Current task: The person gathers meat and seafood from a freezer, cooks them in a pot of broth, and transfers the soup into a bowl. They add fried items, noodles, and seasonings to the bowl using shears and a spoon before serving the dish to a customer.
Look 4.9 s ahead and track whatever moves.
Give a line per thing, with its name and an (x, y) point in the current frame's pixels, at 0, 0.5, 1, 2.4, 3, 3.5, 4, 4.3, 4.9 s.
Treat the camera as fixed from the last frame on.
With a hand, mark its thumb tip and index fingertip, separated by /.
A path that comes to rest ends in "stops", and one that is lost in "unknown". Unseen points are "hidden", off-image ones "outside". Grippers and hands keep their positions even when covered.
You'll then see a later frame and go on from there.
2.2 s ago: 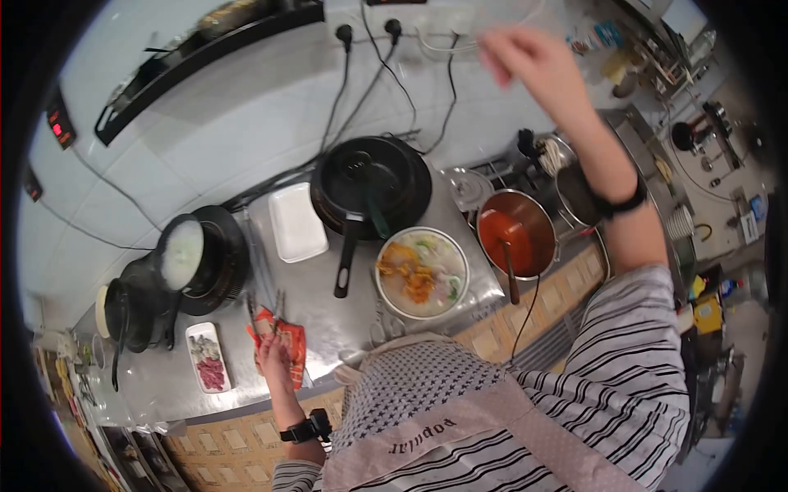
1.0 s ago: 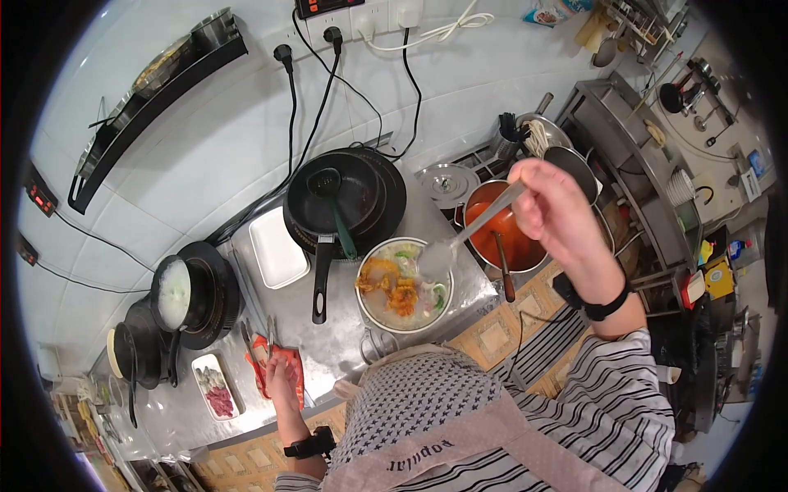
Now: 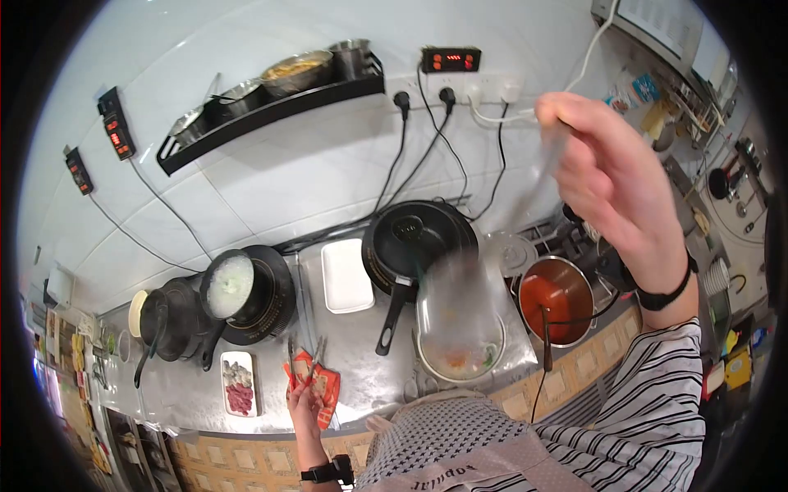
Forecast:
long metal seasoning spoon: (505, 234) (371, 23) (359, 36) (363, 37) (363, 37) (353, 42) (201, 222) (223, 307) (220, 300)
small steel cup of white seasoning: (191, 127) (191, 127) (191, 127) (194, 126) (174, 112) (236, 387) (221, 427) (198, 425) (191, 433)
metal seasoning spoon: (208, 93) (208, 93) (208, 93) (204, 97) (187, 89) (245, 399) (217, 437) (190, 435) (184, 440)
left hand: (306, 388)/(304, 383) (242, 360)/(237, 353) (205, 134)/(185, 121) (180, 138)/(152, 137) (176, 110)/(135, 110) (246, 411)/(192, 402) (213, 439)/(181, 431) (189, 436)/(158, 422) (182, 442)/(155, 430)
right hand: (575, 104)/(548, 121) (409, 5)/(402, 10) (377, 17)/(376, 27) (372, 4)/outside (525, 153)/(516, 150) (353, 19)/(356, 25) (197, 186)/(208, 183) (234, 292)/(233, 294) (237, 284)/(233, 286)

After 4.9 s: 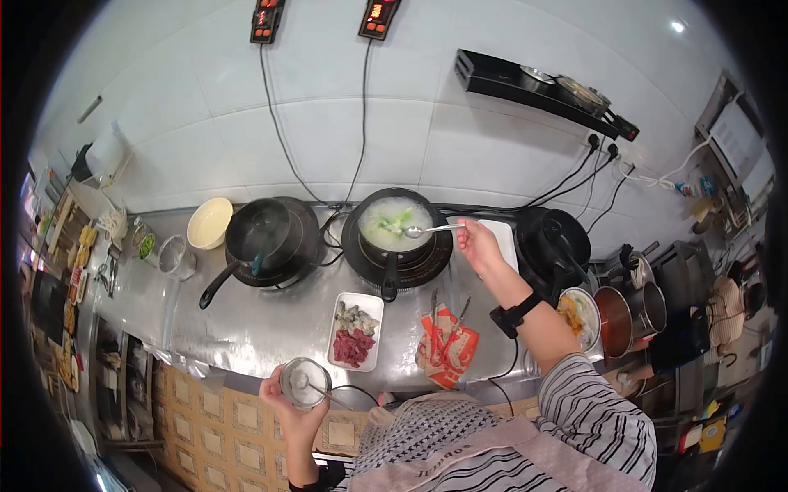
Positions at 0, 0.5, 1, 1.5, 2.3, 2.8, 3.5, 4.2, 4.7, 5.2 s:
long metal seasoning spoon: (435, 229) (622, 329) (624, 299) (628, 105) hidden hidden hidden hidden hidden hidden
small steel cup of white seasoning: (304, 383) (346, 365) (364, 362) (365, 381) (475, 322) (541, 349) (591, 348) (505, 318) (423, 280) (433, 262)
metal seasoning spoon: (324, 392) (360, 376) (377, 374) (378, 387) (481, 335) (547, 363) (609, 332) (507, 343) (435, 270) (442, 305)
left hand: (325, 394)/(276, 376) (357, 381)/(306, 359) (373, 377)/(322, 352) (364, 384)/(335, 370) (477, 344)/(445, 315) (531, 367)/(519, 331) (570, 370)/(560, 340) (496, 344)/(477, 313) (439, 311)/(401, 281) (446, 302)/(413, 262)
right hand: (469, 220)/(459, 221) (648, 230)/(642, 253) (666, 215)/(657, 229) (649, 114)/(642, 110) (498, 367)/(495, 350) (552, 386)/(551, 381) (617, 339)/(615, 336) (521, 360)/(521, 355) (468, 267)/(458, 272) (463, 321)/(455, 315)

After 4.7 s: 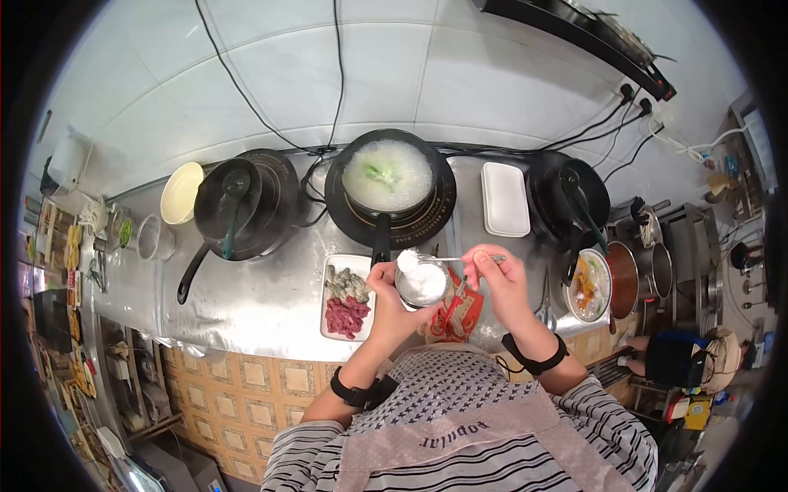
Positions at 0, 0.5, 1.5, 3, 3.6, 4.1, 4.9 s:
small steel cup of white seasoning: (421, 282) (435, 264) (520, 238) (666, 82) hidden hidden hidden
metal seasoning spoon: (437, 258) (445, 309) (516, 235) (676, 77) hidden hidden hidden
small steel cup of white seasoning: (578, 11) (578, 11) (578, 11) (614, 166) (541, 298) (556, 298) (575, 305)
metal seasoning spoon: (597, 13) (597, 13) (597, 13) hidden (585, 320) (592, 319) (607, 327)
left hand: (441, 301)/(394, 265) (451, 293)/(407, 247) (504, 267)/(450, 195) (617, 194)/(631, 134) (547, 320)/(542, 281) (560, 320)/(559, 282) (577, 324)/(582, 290)
right hand: (481, 255)/(466, 260) (472, 338)/(463, 335) (544, 243)/(531, 217) (623, 344)/(638, 314) (589, 344)/(595, 334) (602, 340)/(601, 335) (617, 344)/(614, 338)

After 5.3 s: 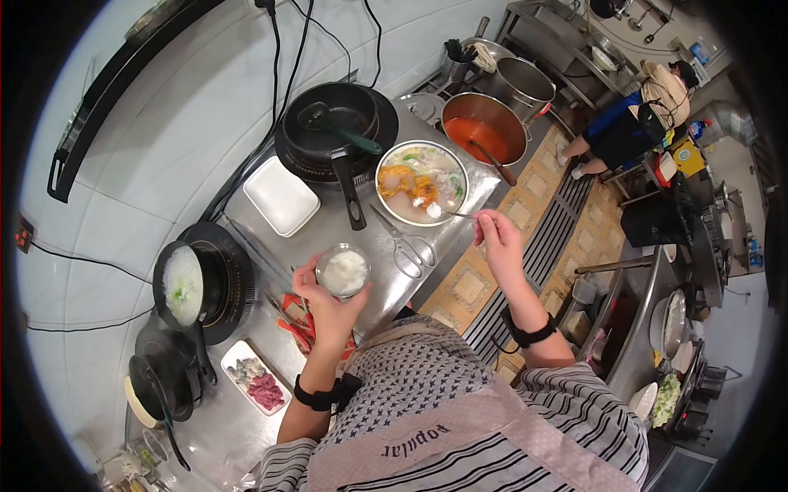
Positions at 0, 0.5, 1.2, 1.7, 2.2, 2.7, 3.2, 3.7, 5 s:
small steel cup of white seasoning: (342, 271) (333, 277) (273, 312) (219, 354) (218, 356) hidden (110, 68) hidden hidden
metal seasoning spoon: (458, 214) (454, 206) (218, 394) (193, 369) (188, 383) hidden hidden hidden hidden
black ladle with green handle: (345, 132) (345, 132) (345, 132) (345, 132) (345, 132) (345, 132) (342, 130) (458, 180) (474, 168)
left hand: (367, 284)/(312, 265) (356, 288)/(302, 272) (294, 322)/(245, 320) (232, 359)/(195, 370) (231, 364)/(192, 370) unknown
right hand: (483, 217)/(473, 217) (479, 206)/(472, 208) (308, 374)/(298, 374) (209, 325)/(212, 334) (186, 333)/(191, 337) (321, 265)/(315, 268) (362, 127)/(357, 140) (511, 219)/(506, 197) (533, 193)/(523, 174)

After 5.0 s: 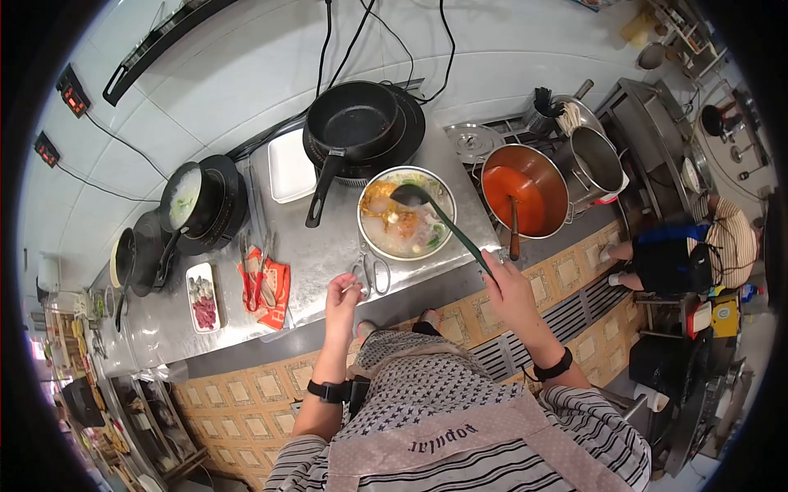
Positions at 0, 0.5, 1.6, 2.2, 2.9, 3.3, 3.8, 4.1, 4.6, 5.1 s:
black ladle with green handle: (443, 221) (436, 196) (380, 124) (380, 124) hidden hidden hidden hidden hidden hidden
large white bowl of soup: (406, 214) (405, 213) (406, 224) (296, 373) (152, 437) (120, 410) (103, 363) (103, 344) stops
left hand: (355, 287)/(350, 275) (386, 251)/(379, 229) (349, 245)/(375, 225) (275, 416)/(286, 387) (156, 463)/(160, 446) (120, 432)/(123, 418) (96, 370)/(98, 364) (96, 345)/(99, 341) (78, 315)/(80, 316) (68, 332)/(68, 333)
right hand: (488, 278)/(487, 252) (477, 252)/(475, 227) (440, 166)/(419, 179) (261, 309)/(265, 328) (121, 401)/(132, 412) (103, 383)/(108, 389) (101, 347)/(102, 347) (100, 332)/(101, 331) (95, 341)/(100, 335) (82, 350)/(79, 344)

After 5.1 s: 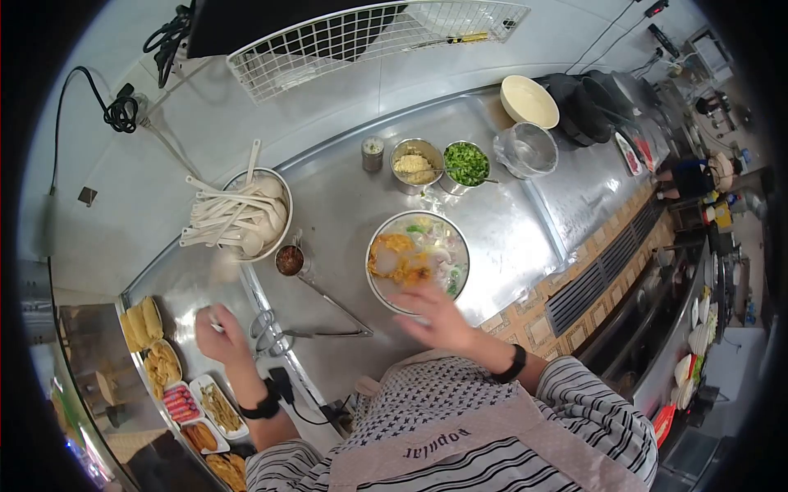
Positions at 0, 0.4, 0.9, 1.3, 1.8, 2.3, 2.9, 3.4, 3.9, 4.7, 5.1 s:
white plastic soup spoon: (220, 289) (462, 289) (458, 266) (470, 250) (461, 303) (464, 272) (473, 278) (479, 267) (466, 296) (444, 288) (450, 249)
left hand: (223, 302)/(219, 306) (465, 338)/(463, 321) (417, 371)/(399, 355) (407, 371)/(392, 357) (399, 371)/(386, 359) (400, 371)/(387, 359) (404, 367)/(393, 355) (405, 367)/(395, 356) (455, 342)/(447, 320) (441, 305)/(433, 299) (418, 269)/(422, 270)
right hand: (406, 318)/(398, 296) (476, 305)/(461, 293) (466, 257)/(462, 258) (478, 252)/(473, 247) (481, 319)/(475, 315) (490, 259)/(483, 262) (487, 295)/(479, 285) (492, 289)/(483, 279) (486, 318)/(470, 307) (496, 179)/(493, 171) (512, 167)/(502, 169)

